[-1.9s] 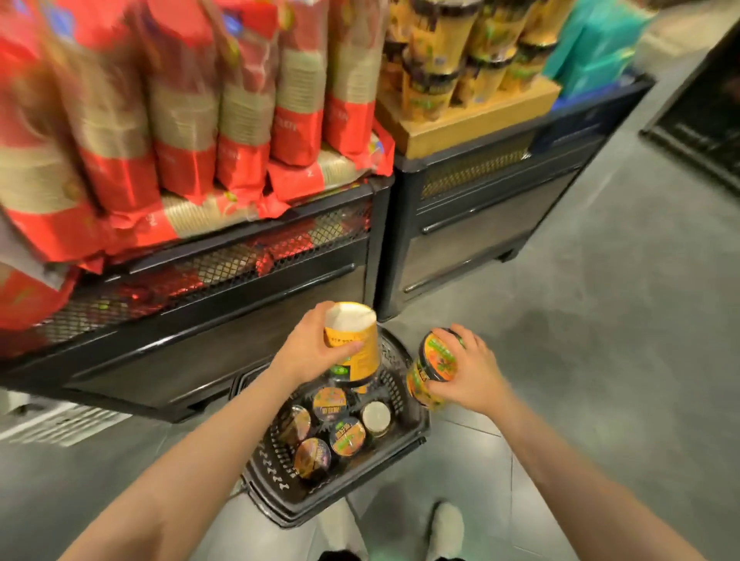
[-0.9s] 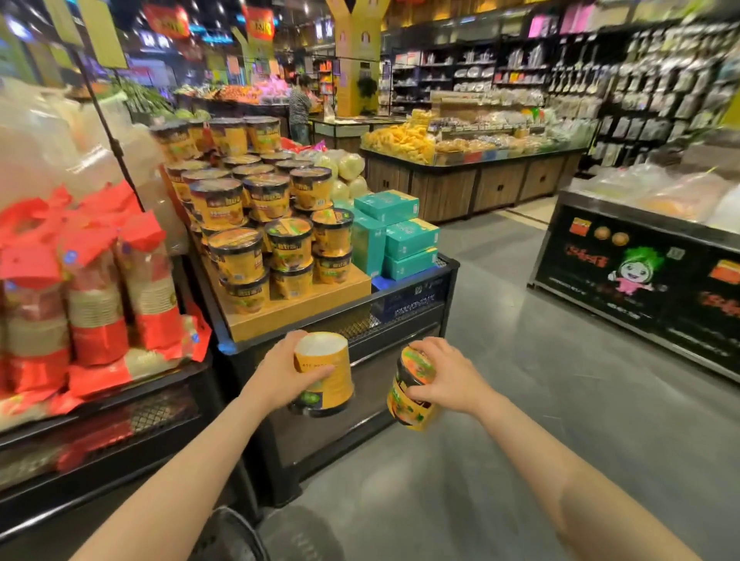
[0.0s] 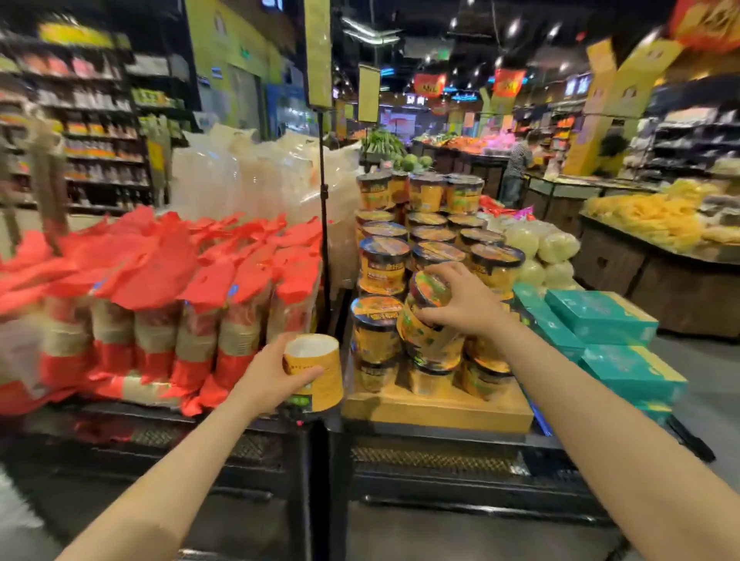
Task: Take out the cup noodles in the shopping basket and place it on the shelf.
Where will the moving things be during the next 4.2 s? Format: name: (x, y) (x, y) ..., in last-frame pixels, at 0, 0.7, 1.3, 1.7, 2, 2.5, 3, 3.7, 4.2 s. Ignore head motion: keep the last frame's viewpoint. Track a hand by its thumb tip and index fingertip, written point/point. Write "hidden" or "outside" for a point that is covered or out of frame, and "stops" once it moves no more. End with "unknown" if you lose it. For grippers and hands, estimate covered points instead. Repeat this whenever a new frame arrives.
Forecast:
yellow noodle cup with green label: (429, 312) (380, 289) stops
yellow noodle cup with green label: (312, 374) (296, 375) (403, 377) (387, 369) (359, 371) (452, 373) (489, 358) (452, 288) (442, 293)
left hand: (320, 369)/(299, 336) (308, 367)/(281, 345) (415, 370)/(393, 335) (398, 361)/(382, 326) (369, 365)/(350, 332) (461, 367)/(444, 339) (485, 365)/(461, 325) (388, 350)/(380, 325) (385, 350)/(379, 322)
right hand: (415, 312)/(425, 269) (355, 281)/(364, 256) (426, 353)/(431, 312) (398, 296)/(395, 267) (390, 291)/(390, 266) (438, 399)/(471, 337) (507, 356)/(524, 344) (448, 280)/(450, 259) (429, 287)/(438, 263)

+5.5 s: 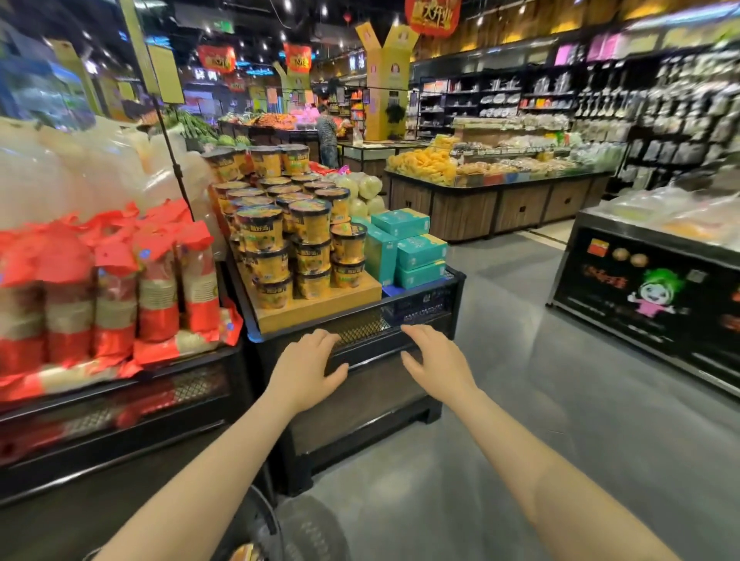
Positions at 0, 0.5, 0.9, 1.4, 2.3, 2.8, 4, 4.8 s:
yellow noodle cup with dark lid: hidden outside outside outside outside outside (405, 426) (408, 290)
yellow noodle cup with dark lid: hidden outside outside outside outside outside (325, 396) (344, 292)
left hand: (348, 362)/(339, 335) (189, 490)/(189, 454) outside outside outside outside/(140, 552) (342, 419)/(341, 362) (359, 301)/(345, 264)
right hand: (403, 350)/(402, 322) (263, 473)/(270, 432) outside/(116, 537) outside/(148, 535) outside outside/(180, 536) (379, 429)/(404, 391) (396, 283)/(405, 258)

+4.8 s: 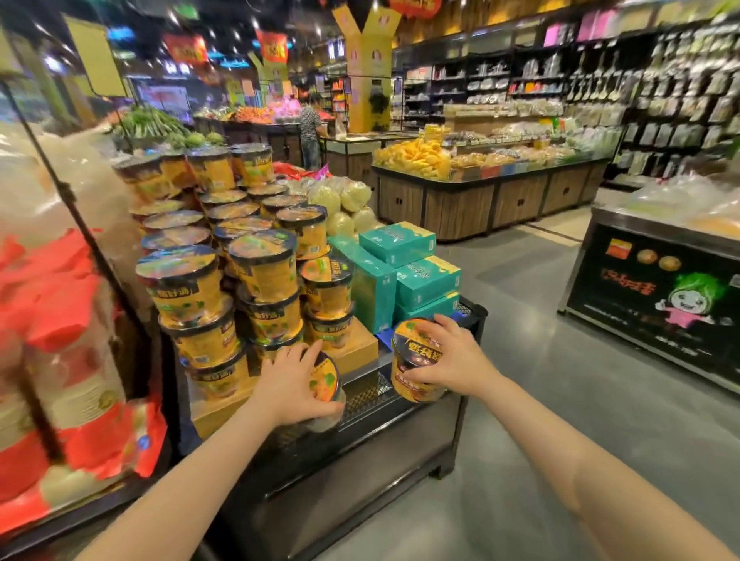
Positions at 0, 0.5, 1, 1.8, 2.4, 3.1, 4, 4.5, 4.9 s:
yellow noodle cup with dark lid: (419, 361) (334, 244) (313, 251) (321, 246) stops
yellow noodle cup with dark lid: (319, 391) (289, 376) (280, 387) (390, 330) (363, 199) (275, 157) (260, 171) stops
left hand: (345, 402)/(320, 334) (318, 376)/(271, 331) (310, 385)/(257, 341) (413, 330)/(377, 289) (295, 199)/(288, 191) (252, 195)/(235, 185) (248, 187)/(231, 182) (260, 195)/(243, 179) (273, 266)/(254, 240)
right hand: (403, 373)/(414, 323) (332, 250)/(334, 216) (308, 248)/(306, 223) (394, 362)/(388, 295) (364, 213)/(378, 167) (271, 166)/(283, 140) (268, 164)/(278, 139) (311, 182)/(312, 158) (344, 246)/(338, 211)

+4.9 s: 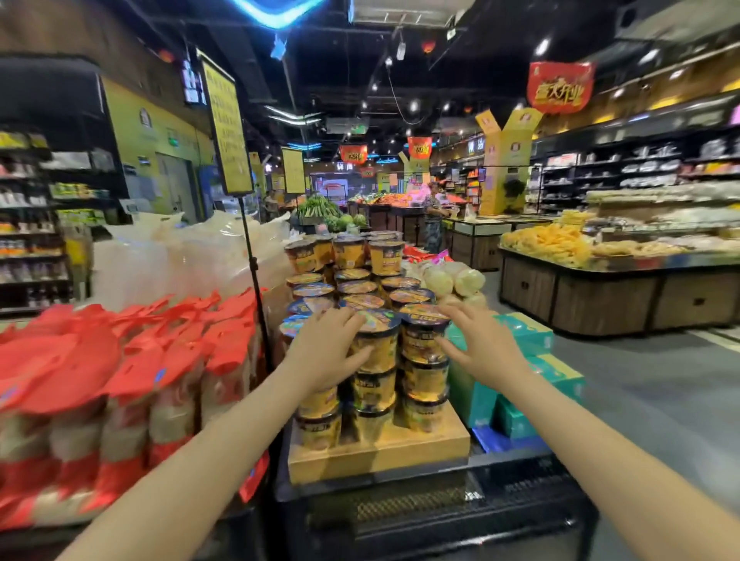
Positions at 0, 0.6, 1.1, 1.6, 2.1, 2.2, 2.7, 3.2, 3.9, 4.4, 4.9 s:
left hand: (372, 345)/(363, 321) outside outside outside outside outside outside outside outside outside outside/(487, 502)
right hand: (438, 337)/(437, 305) outside/(412, 498) outside outside outside outside outside outside outside outside outside

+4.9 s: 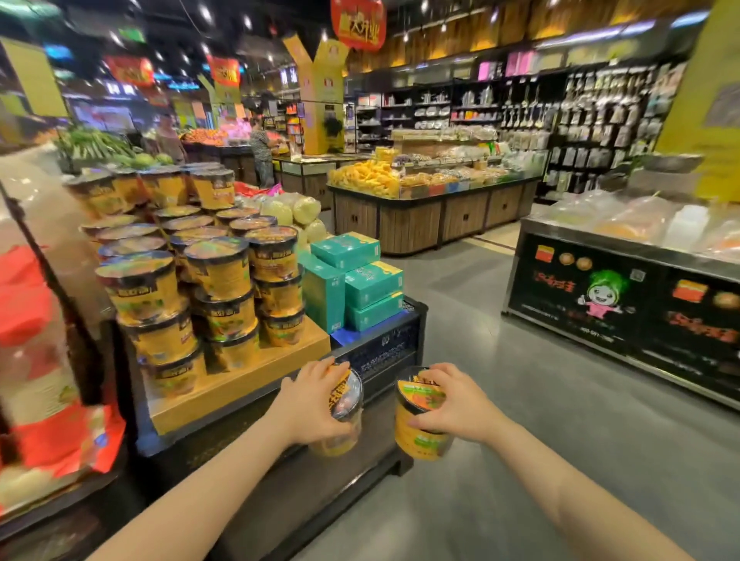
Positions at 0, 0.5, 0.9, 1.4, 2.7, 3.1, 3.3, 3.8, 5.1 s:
yellow noodle cup with green label: (423, 413) (382, 279) (360, 202) (275, 177) hidden hidden (242, 168) (242, 168) hidden
yellow noodle cup with dark lid: (336, 411) (316, 295) (304, 210) (202, 180) (228, 187) (246, 188) (250, 199) (255, 192) hidden
left hand: (356, 425)/(347, 358) (333, 301)/(317, 256) (324, 208)/(297, 171) (228, 180)/(197, 147) (230, 159)/(200, 138) (219, 231)/(205, 242) (221, 229)/(204, 240) (208, 206)/(189, 206) outside
right hand: (407, 422)/(414, 377) (370, 285)/(376, 256) (352, 204)/(350, 181) (266, 180)/(267, 157) (230, 201)/(228, 160) (243, 197)/(252, 165) (247, 207)/(255, 177) (252, 184)/(250, 155) outside

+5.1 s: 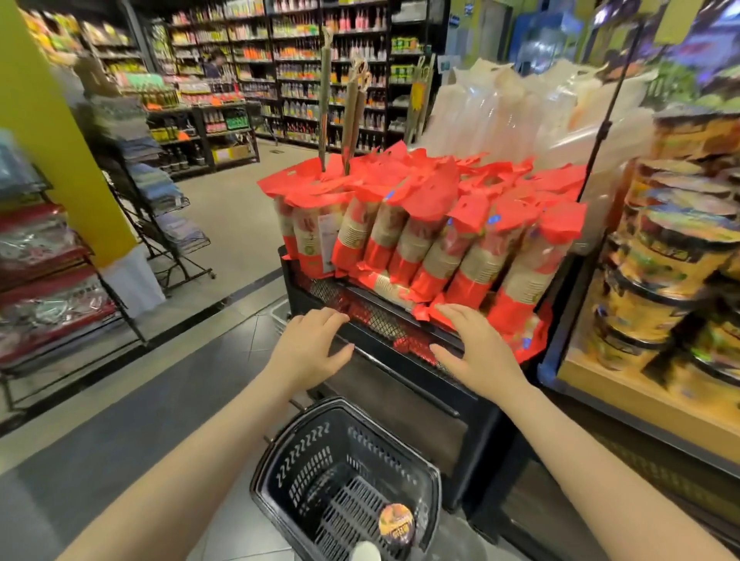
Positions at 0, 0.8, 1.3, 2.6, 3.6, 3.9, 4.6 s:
yellow noodle cup with white base: (365, 553) (365, 553) (365, 553) (356, 490) (347, 494) (353, 461) (389, 432)
yellow noodle cup with orange lid: (395, 523) (395, 523) (395, 523) (395, 523) (392, 516) (395, 492) (436, 532)
left hand: (353, 345)/(347, 319) (363, 322)/(373, 310) (362, 426)/(369, 423) (345, 509)/(371, 479) (331, 512)/(353, 481) (339, 480)/(364, 449) (363, 448)/(422, 415)
right hand: (433, 348)/(436, 309) (399, 349)/(417, 329) (372, 479)/(397, 476) (346, 489)/(374, 484) (370, 519)/(397, 503) (373, 486)/(403, 480) (413, 508)/(471, 511)

